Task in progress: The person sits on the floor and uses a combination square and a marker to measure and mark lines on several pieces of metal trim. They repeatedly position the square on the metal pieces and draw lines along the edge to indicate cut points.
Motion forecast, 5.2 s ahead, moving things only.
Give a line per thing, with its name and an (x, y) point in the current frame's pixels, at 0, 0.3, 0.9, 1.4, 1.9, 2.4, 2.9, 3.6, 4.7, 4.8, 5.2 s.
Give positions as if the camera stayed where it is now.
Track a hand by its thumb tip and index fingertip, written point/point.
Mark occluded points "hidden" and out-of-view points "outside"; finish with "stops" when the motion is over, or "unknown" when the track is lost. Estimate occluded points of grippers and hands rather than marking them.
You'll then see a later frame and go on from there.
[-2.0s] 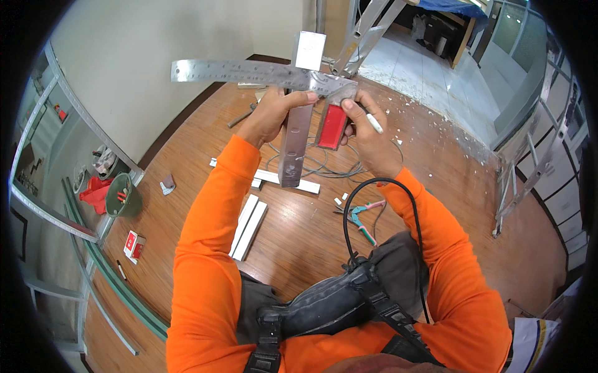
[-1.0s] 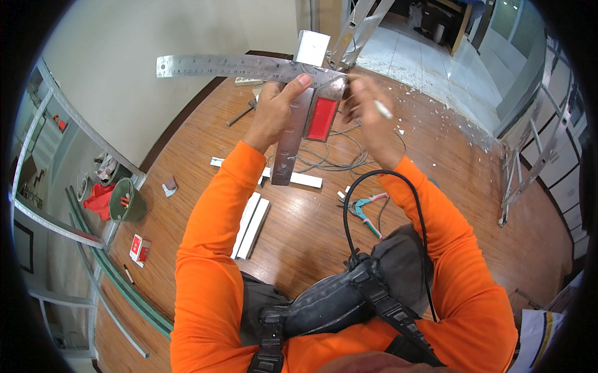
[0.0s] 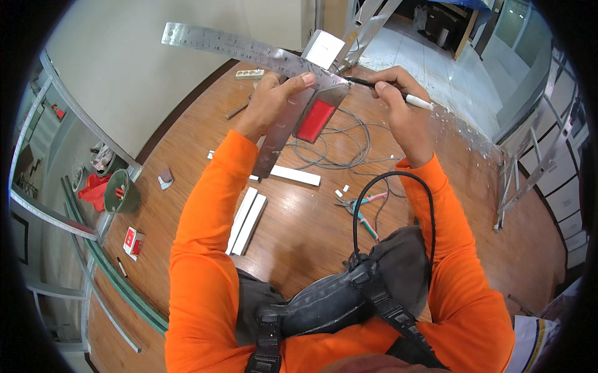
steel square with red handle: (280, 62) (275, 74) (289, 69) (287, 74) (284, 75) (280, 76) (281, 78) (278, 72) (273, 67) (273, 66) (288, 68)
black marker with white cap: (391, 91) (362, 102) (368, 101) (359, 105) (359, 106) (360, 95) (353, 101) (357, 93) (382, 90) (368, 96) (364, 101)
left hand: (308, 77)/(301, 83) (315, 87)/(309, 88) (313, 86)/(311, 75) (307, 83)/(305, 77) (309, 83)/(309, 84) (312, 89)/(310, 88) (316, 95)/(313, 94) (315, 89)/(312, 85) (308, 85)/(302, 82) (307, 84)/(303, 82) (309, 94)/(306, 76)
right hand: (375, 82)/(371, 77) (340, 94)/(334, 95) (343, 88)/(340, 92) (334, 93)/(333, 96) (336, 94)/(333, 98) (351, 91)/(346, 77) (343, 101)/(336, 89) (347, 94)/(342, 82) (362, 80)/(356, 75) (348, 86)/(341, 85) (339, 93)/(333, 93)

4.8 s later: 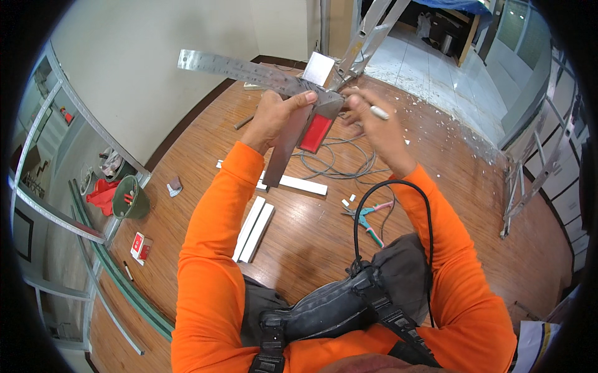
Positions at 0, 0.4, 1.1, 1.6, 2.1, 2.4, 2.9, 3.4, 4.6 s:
steel square with red handle: (280, 80) (294, 82) (292, 88) (286, 83) (294, 85) (294, 85) (290, 83) (288, 88) (293, 90)
black marker with white cap: (371, 108) (367, 113) (359, 117) (394, 111) (358, 106) (360, 104) (366, 103) (359, 117) (354, 119)
short rectangular metal profile: (294, 123) (308, 125) (305, 122) (300, 122) (301, 128) (301, 129) (296, 126) (301, 126) (304, 125)
left hand: (313, 98)/(309, 95) (314, 107)/(312, 90) (307, 92)/(312, 93) (309, 92)/(311, 94) (320, 102)/(318, 106) (320, 105)/(317, 108) (314, 99)/(309, 102) (316, 99)/(315, 96) (311, 98)/(313, 97)
right hand: (352, 99)/(345, 98) (343, 106)/(338, 106) (336, 109)/(332, 110) (376, 93)/(367, 85) (350, 108)/(344, 95) (350, 105)/(343, 92) (356, 103)/(350, 94) (341, 108)/(333, 110) (336, 107)/(334, 113)

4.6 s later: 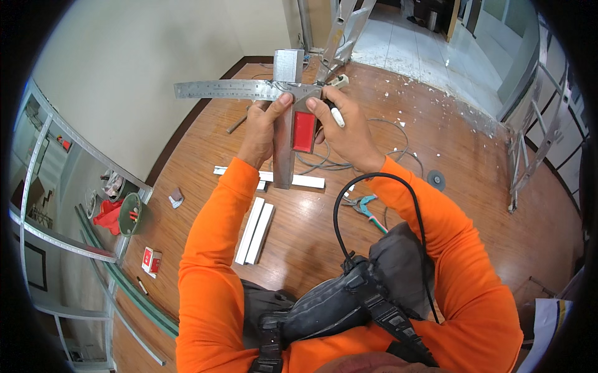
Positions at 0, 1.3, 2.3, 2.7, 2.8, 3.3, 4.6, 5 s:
steel square with red handle: (266, 90) (260, 84) (274, 94) (358, 67) (360, 92) (363, 180) (368, 195) (365, 190)
black marker with white cap: (333, 110) (327, 99) (350, 108) (411, 114) (414, 132) (407, 211) (408, 221) (404, 219)
short rectangular metal profile: (284, 123) (276, 127) (284, 129) (268, 132) (266, 134) (286, 228) (321, 249) (325, 243)
short rectangular metal profile: (261, 233) (261, 233) (261, 233) (261, 233) (261, 233) (261, 233) (275, 234) (275, 237)
left hand: (286, 95)/(290, 93) (295, 100)/(292, 96) (298, 104)/(296, 98) (269, 105)/(281, 102) (263, 107)/(276, 106) (308, 201)/(299, 201) (274, 222)/(267, 223) (335, 249)/(318, 240)
right hand: (312, 101)/(311, 107) (322, 103)/(314, 89) (325, 99)/(319, 101) (394, 100)/(390, 101) (397, 120)/(392, 122) (406, 201)/(402, 203) (396, 213)/(393, 216) (390, 213)/(385, 213)

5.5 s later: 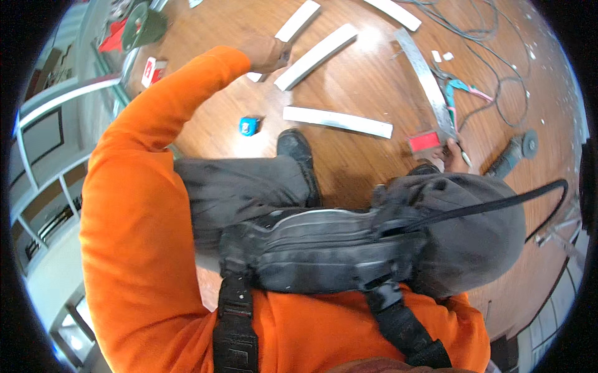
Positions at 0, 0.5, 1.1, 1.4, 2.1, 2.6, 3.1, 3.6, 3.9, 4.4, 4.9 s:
steel square with red handle: (434, 95) (399, 93) stops
black marker with white cap: (462, 154) (477, 149) (330, 18) (339, 9) (357, 23) (358, 19) (351, 6) (352, 15) stops
blue tape measure: (249, 126) (246, 122) (268, 35) (264, 76) (259, 103) stops
left hand: (281, 71)/(276, 66) (249, 128)/(247, 115) (299, 40)/(284, 23) (280, 78)/(272, 80) (266, 104)/(270, 102) (267, 104)/(272, 99) stops
right hand: (445, 137)/(442, 129) (465, 131)/(464, 127) (290, 21)/(294, 26) (323, 20)/(335, 25) (349, 31)/(356, 29) (350, 24)/(354, 26) (342, 5)/(338, 12) (337, 23)/(336, 24) stops

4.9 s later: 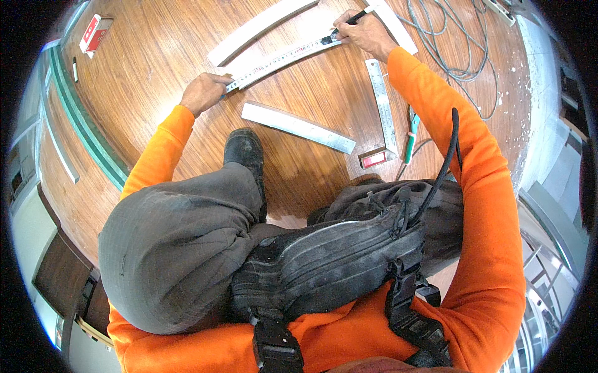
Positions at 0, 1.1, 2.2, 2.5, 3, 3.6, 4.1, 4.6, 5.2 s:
steel square with red handle: (385, 117) (385, 117) (385, 117) (385, 117) (385, 117) (391, 121) (365, 123) (480, 123) (501, 118)
black marker with white cap: (354, 20) (271, 51) (263, 58) (272, 42) (440, 79) (395, 151) (394, 130) (464, 149) (469, 126)
short rectangular metal profile: (287, 59) (287, 59) (287, 59) (287, 59) (287, 59) (287, 59) (334, 42) (388, 74) (435, 121)
blue tape measure: (220, 89) (224, 91) (225, 91) (225, 91) (189, 104) (198, 120) hidden hidden hidden
left hand: (221, 89)/(232, 83) (225, 90)/(234, 85) (226, 90)/(235, 85) (232, 87)/(232, 82) (195, 102)/(187, 94) (282, 54)/(278, 31) (346, 49)/(332, 22) (429, 57)/(414, 47) (471, 98)/(449, 88)
right hand: (338, 25)/(336, 25) (258, 62)/(257, 63) (250, 69)/(248, 69) (256, 48)/(253, 50) (423, 80)/(422, 77) (383, 146)/(392, 157) (381, 136)/(392, 135) (450, 146)/(448, 137) (460, 125)/(461, 104)

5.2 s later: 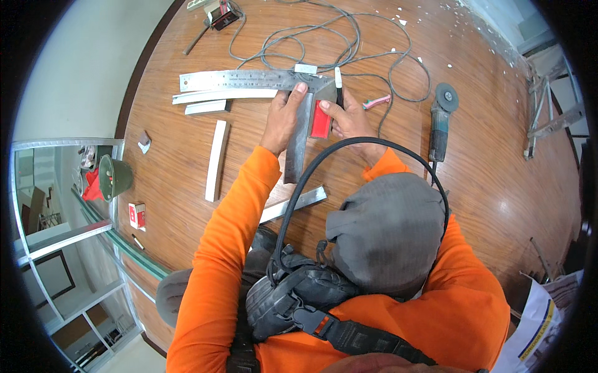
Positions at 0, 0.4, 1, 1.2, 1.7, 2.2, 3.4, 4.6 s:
steel square with red handle: (280, 80) (277, 83) (273, 82) (274, 81) (272, 80) (262, 82) (263, 77) (278, 82)
black marker with white cap: (339, 90) (339, 92) (341, 91) (342, 91) (341, 90) (340, 90) (348, 75) (342, 89)

